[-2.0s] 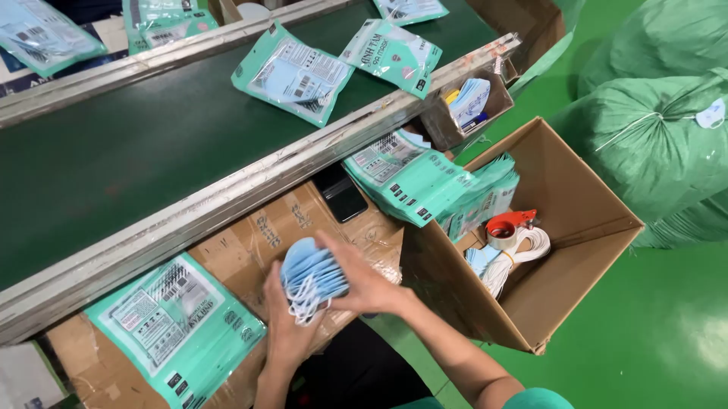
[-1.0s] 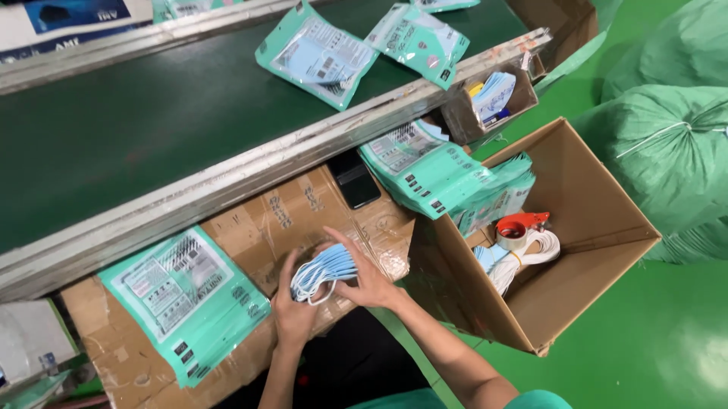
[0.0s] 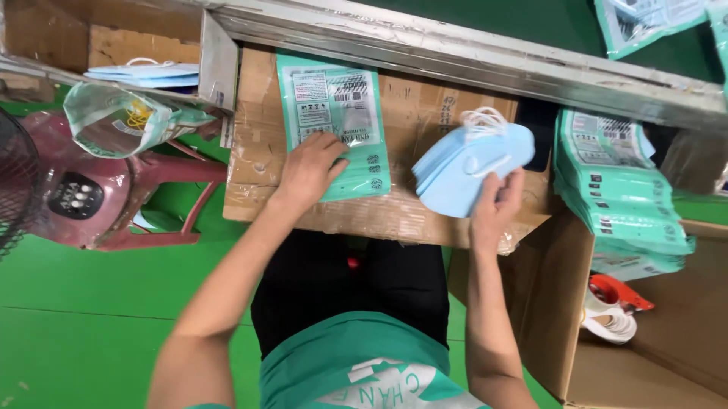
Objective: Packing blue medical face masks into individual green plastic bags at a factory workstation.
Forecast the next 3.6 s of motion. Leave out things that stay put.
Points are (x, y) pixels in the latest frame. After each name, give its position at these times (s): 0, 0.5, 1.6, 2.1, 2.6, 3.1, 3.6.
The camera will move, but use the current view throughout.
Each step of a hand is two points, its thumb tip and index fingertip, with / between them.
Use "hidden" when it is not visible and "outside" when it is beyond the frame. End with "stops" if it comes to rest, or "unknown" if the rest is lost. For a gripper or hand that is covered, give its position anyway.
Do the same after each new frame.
stack of blue face masks: (472, 165) (375, 173) (397, 144) (478, 207) (512, 239) (473, 253) (496, 265)
green plastic mask bag: (333, 123) (332, 117) (379, 129) (439, 203) (420, 214) (411, 230) (426, 239)
left hand: (344, 163)/(344, 151) (352, 158)/(354, 143) (394, 190)/(392, 174) (416, 212)/(422, 174) (355, 197)/(360, 176) (347, 202)/(346, 195) (381, 218)/(379, 212)
right hand: (492, 176)/(497, 161) (395, 161)/(399, 145) (411, 192)/(403, 186) (439, 216)/(458, 202) (465, 198)/(467, 195) (441, 206)/(444, 207) (420, 217)/(421, 219)

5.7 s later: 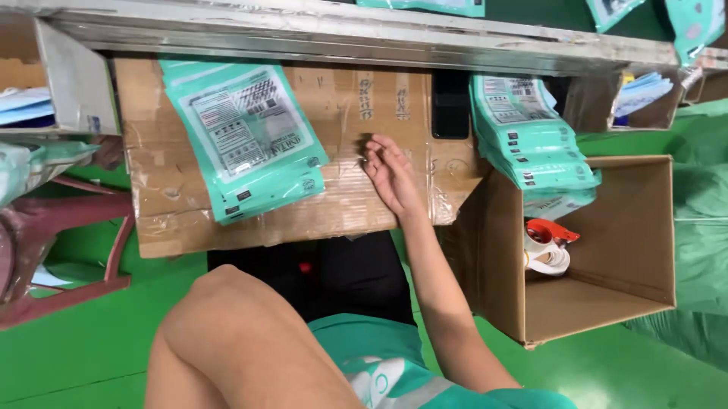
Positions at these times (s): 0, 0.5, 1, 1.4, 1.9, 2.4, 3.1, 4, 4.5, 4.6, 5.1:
stack of blue face masks: hidden hidden outside outside (291, 55) (362, 175) (351, 185) (340, 165) (266, 176) (267, 173) (271, 188)
green plastic mask bag: (245, 134) (245, 134) (245, 134) (245, 134) (245, 134) (245, 134) (245, 134) (228, 137) (235, 138) (236, 138) (244, 138)
right hand: (388, 152)/(379, 138) (387, 154)/(376, 139) (378, 146)/(364, 133) (379, 149)/(368, 136) (395, 156)/(427, 117) (364, 197)/(405, 138) (349, 206)/(385, 145) (373, 165)/(382, 144) (303, 161)/(297, 142) (302, 157)/(295, 141) (295, 175)/(302, 150)

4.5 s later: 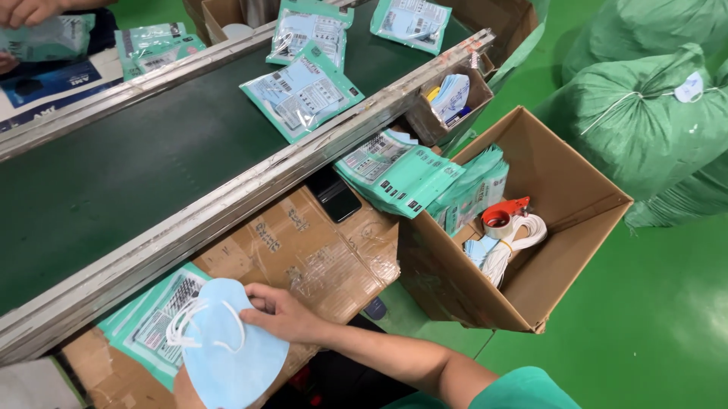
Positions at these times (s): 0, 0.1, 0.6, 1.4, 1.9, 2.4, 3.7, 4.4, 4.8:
stack of blue face masks: (231, 343) (232, 340) (242, 350) (268, 327) (227, 311) (263, 346) (274, 303) hidden hidden
green plastic mask bag: (179, 336) (180, 336) (181, 335) (195, 312) (209, 301) (254, 332) (256, 308) (245, 152) (245, 152)
stack of blue face masks: hidden hidden hidden hidden hidden hidden hidden (219, 228) (307, 261)
right hand: (242, 315)/(232, 302) (242, 312)/(231, 302) (242, 332)/(240, 305) (269, 304)/(278, 287) (278, 319)/(268, 310) (291, 331)/(288, 308) (272, 273)/(280, 269) (282, 246)/(271, 202) (316, 283)/(305, 224)

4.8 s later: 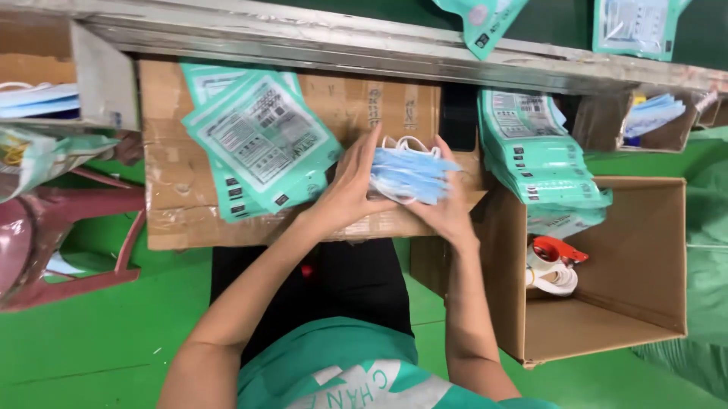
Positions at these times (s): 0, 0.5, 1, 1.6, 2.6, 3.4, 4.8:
stack of blue face masks: (412, 174) (406, 183) (412, 164) (333, 185) (349, 162) (369, 196) hidden
green plastic mask bag: (262, 139) (262, 139) (255, 138) (277, 124) (297, 119) (363, 196) outside
left hand: (397, 207)/(376, 126) (395, 199)/(379, 137) (300, 179)/(302, 170) (296, 175)/(297, 161) (328, 182)/(321, 171) (357, 209)/(354, 198) (287, 178)/(260, 143)
right hand: (401, 198)/(436, 141) (390, 199)/(434, 145) (426, 168)/(429, 149) (344, 173)/(345, 167) (366, 195)/(359, 187) (417, 192)/(427, 177) (456, 35)/(475, 25)

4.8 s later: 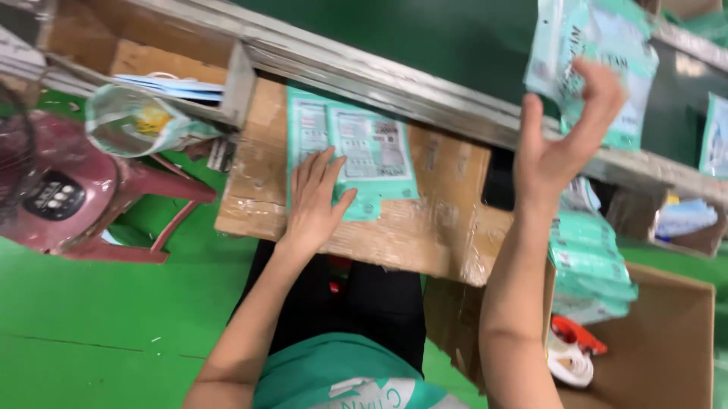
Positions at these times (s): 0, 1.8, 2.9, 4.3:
green plastic mask bag: (589, 62) (640, 111) stops
stack of blue face masks: hidden hidden outside (455, 240)
left hand: (353, 191)/(339, 157) (334, 181)/(334, 162) outside (427, 262)/(436, 213)
right hand: (537, 102)/(556, 97) (349, 172)/(351, 158) (403, 184)/(392, 163) (431, 263)/(497, 215)

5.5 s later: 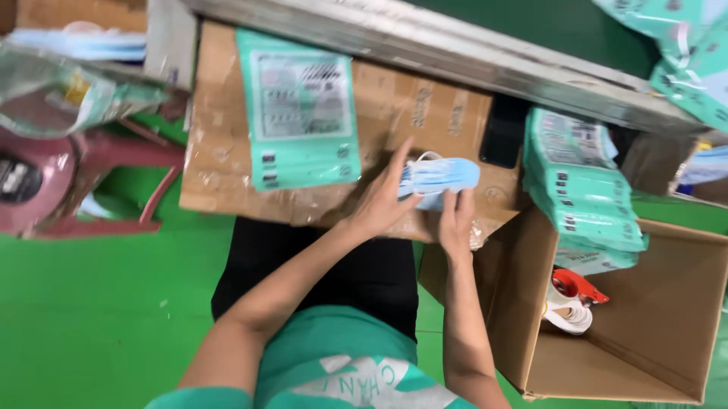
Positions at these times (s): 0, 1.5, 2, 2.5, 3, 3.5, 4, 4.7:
stack of blue face masks: (438, 178) (388, 181) (410, 139) (407, 203) (412, 223) (405, 220) (399, 221) outside
green plastic mask bag: (300, 110) (348, 120) (384, 115) (390, 193) (412, 210) (406, 210) (402, 212) outside
left hand: (418, 200)/(401, 137) (344, 172)/(344, 159) (396, 199)/(393, 180) (414, 205)/(420, 176) (372, 185)/(374, 181) (377, 188)/(376, 180) (385, 195)/(385, 191) outside
right hand: (448, 190)/(453, 171) (404, 163)/(415, 159) (410, 173)/(406, 167) (422, 206)/(433, 190) (475, 181)/(489, 170) (457, 184)/(456, 183) (421, 192)/(426, 194) (454, 91)/(474, 53)

